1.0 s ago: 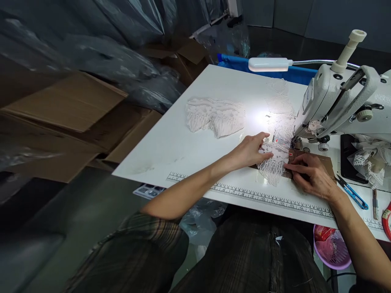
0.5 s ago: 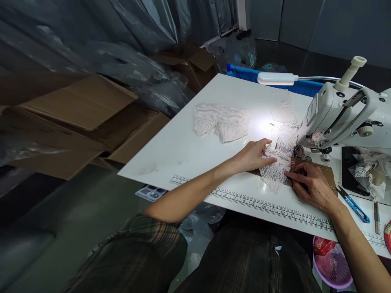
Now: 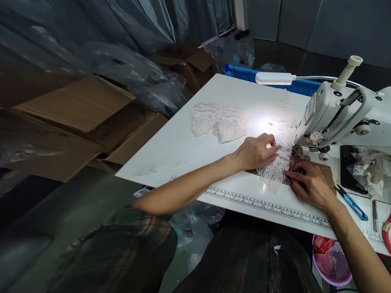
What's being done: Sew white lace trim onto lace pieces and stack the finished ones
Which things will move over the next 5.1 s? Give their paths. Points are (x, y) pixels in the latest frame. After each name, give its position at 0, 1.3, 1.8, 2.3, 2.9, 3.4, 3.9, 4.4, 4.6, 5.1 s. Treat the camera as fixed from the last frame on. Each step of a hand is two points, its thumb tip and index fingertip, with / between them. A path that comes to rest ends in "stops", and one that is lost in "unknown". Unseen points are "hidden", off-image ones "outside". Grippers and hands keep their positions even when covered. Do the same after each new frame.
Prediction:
white lace piece with trim: (277, 162) (282, 160) (283, 160) (283, 158) (283, 157) (283, 155) (284, 148) stops
left hand: (277, 152)/(279, 150) (287, 165)/(292, 159) (287, 165)/(292, 159) (287, 165)/(292, 157) (288, 165)/(287, 163) (287, 164)/(287, 159) (289, 163)/(289, 154) (284, 138)/(287, 136) (285, 151)/(289, 148) (288, 160)/(284, 161)
right hand: (292, 179)/(281, 172) (294, 173)/(284, 165) (295, 173)/(285, 165) (294, 171)/(285, 165) (295, 171)/(286, 166) (295, 171)/(288, 162) (295, 166)/(290, 156) (298, 169)/(292, 157) (307, 171)/(300, 157) (290, 173)/(291, 163)

